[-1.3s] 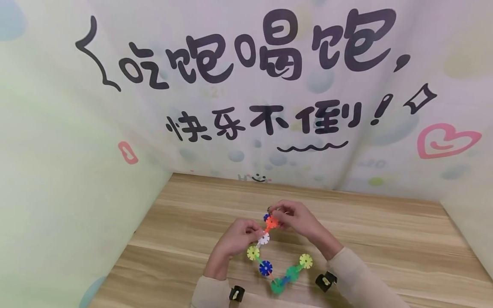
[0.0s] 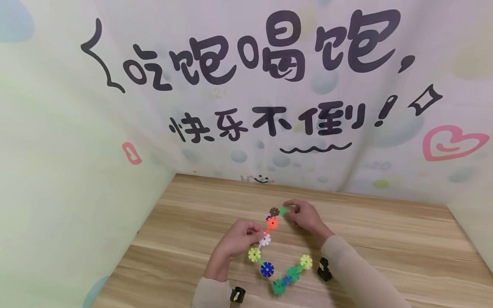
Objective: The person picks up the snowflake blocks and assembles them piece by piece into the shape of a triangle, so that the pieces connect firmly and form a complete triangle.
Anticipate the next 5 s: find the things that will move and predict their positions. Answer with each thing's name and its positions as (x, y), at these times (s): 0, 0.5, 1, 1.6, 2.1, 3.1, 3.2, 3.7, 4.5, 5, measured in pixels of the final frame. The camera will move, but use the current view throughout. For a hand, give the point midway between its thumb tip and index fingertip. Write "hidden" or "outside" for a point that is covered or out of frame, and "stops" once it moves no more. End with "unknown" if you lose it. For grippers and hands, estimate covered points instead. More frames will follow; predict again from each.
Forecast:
multicolored snowflake block chain: (267, 269) (267, 270) (267, 271) (268, 270) (268, 271) (267, 271) (266, 271) (266, 269) (279, 268) (279, 271)
left hand: (263, 234) (263, 235) (264, 236) (265, 235) (265, 236) (264, 235) (265, 235) (264, 234) (273, 235) (274, 227)

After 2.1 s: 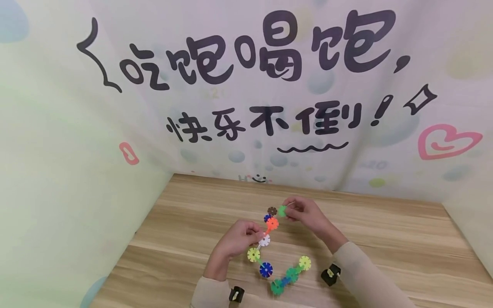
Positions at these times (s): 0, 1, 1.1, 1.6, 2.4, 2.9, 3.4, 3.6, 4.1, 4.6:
multicolored snowflake block chain: (266, 270) (265, 270) (264, 270) (264, 268) (276, 267) (276, 269) (275, 273) (274, 275) stops
orange snowflake block: (272, 223) (271, 224) (271, 224) (271, 223) (278, 222) (279, 225) (275, 228) (269, 230) (267, 234) (265, 234)
green snowflake block: (282, 210) (277, 214) (277, 214) (276, 214) (281, 213) (282, 216) (276, 219) (270, 222) (267, 226) (267, 226)
left hand: (263, 235) (262, 235) (262, 235) (261, 233) (271, 235) (271, 226) (271, 227) (268, 228) (264, 232) (263, 232)
right hand: (283, 208) (278, 210) (278, 211) (277, 212) (282, 211) (282, 214) (276, 214) (278, 208) (272, 207) (271, 211)

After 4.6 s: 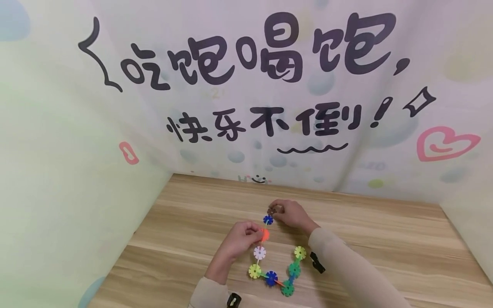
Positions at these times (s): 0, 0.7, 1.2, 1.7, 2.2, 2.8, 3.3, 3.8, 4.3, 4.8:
multicolored snowflake block chain: (271, 278) (271, 280) (271, 279) (271, 280) (269, 281) (267, 278) (266, 268) stops
orange snowflake block: (265, 234) (265, 237) (265, 237) (265, 238) (265, 237) (261, 233) (255, 226) stops
green snowflake block: (267, 227) (266, 227) (266, 228) (266, 229) (265, 228) (261, 225) (254, 218) (253, 217) (256, 218) (257, 219)
brown snowflake block: (272, 210) (275, 214) (270, 216) (268, 218) (266, 220) (263, 216) (254, 209) (252, 207) (257, 211) (257, 211)
left hand: (263, 233) (263, 235) (262, 237) (262, 237) (262, 236) (259, 232) (253, 224) stops
right hand: (270, 211) (276, 212) (271, 213) (269, 215) (267, 217) (278, 213) (297, 233) (295, 241) stops

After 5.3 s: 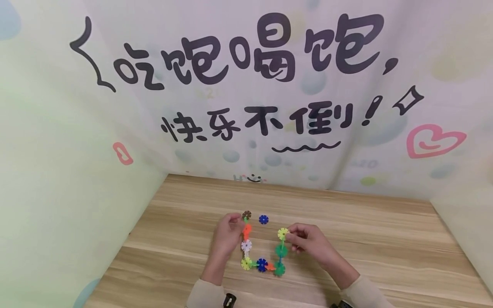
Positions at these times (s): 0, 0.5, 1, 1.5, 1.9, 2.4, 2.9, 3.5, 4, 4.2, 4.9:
multicolored snowflake block chain: (262, 265) (258, 268) (255, 270) stops
orange snowflake block: (247, 229) (242, 232) (236, 234) stops
green snowflake block: (246, 222) (241, 223) (236, 227) stops
brown snowflake block: (246, 215) (242, 217) (236, 221) stops
blue snowflake block: (263, 220) (263, 220) (263, 220) (263, 220) (263, 218) (264, 221) (269, 225) (279, 227) stops
left hand: (243, 218) (271, 231) (273, 237) (272, 238) (272, 238) (271, 238) (271, 238) (274, 239) (275, 242) (275, 241) (274, 237)
right hand: (284, 236) (280, 237) (278, 231) (265, 215) (262, 215) (263, 220) (269, 222) (280, 224) stops

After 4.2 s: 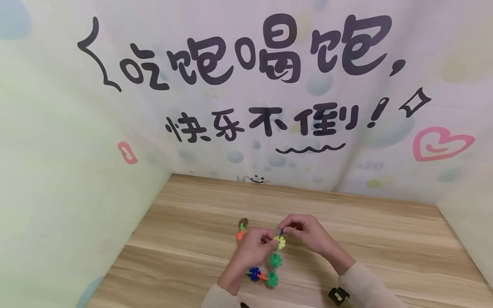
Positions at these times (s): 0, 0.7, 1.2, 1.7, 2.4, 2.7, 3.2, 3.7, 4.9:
multicolored snowflake block chain: (254, 274) (257, 273) (263, 273) (269, 271) (272, 270) (271, 270) (272, 271) (272, 276) (274, 281)
orange snowflake block: (240, 236) (240, 237) (244, 237) (248, 236) (251, 233) (254, 233) (259, 234) (263, 238) (268, 243)
green snowflake block: (242, 228) (240, 228) (243, 228) (248, 227) (250, 224) (254, 224) (260, 226) (265, 229) (270, 234)
brown snowflake block: (243, 222) (240, 222) (242, 222) (248, 220) (249, 217) (254, 216) (261, 218) (267, 221) (272, 225)
blue snowflake block: (281, 232) (279, 229) (285, 229) (292, 229) (295, 230) (293, 230) (287, 229) (280, 233) (277, 234)
left hand: (278, 243) (277, 239) (281, 238) (245, 221) (246, 222) (251, 222) (257, 223) (262, 226) (269, 227)
right hand: (280, 229) (282, 226) (286, 237) (291, 237) (295, 238) (294, 237) (289, 236) (283, 237) (281, 240)

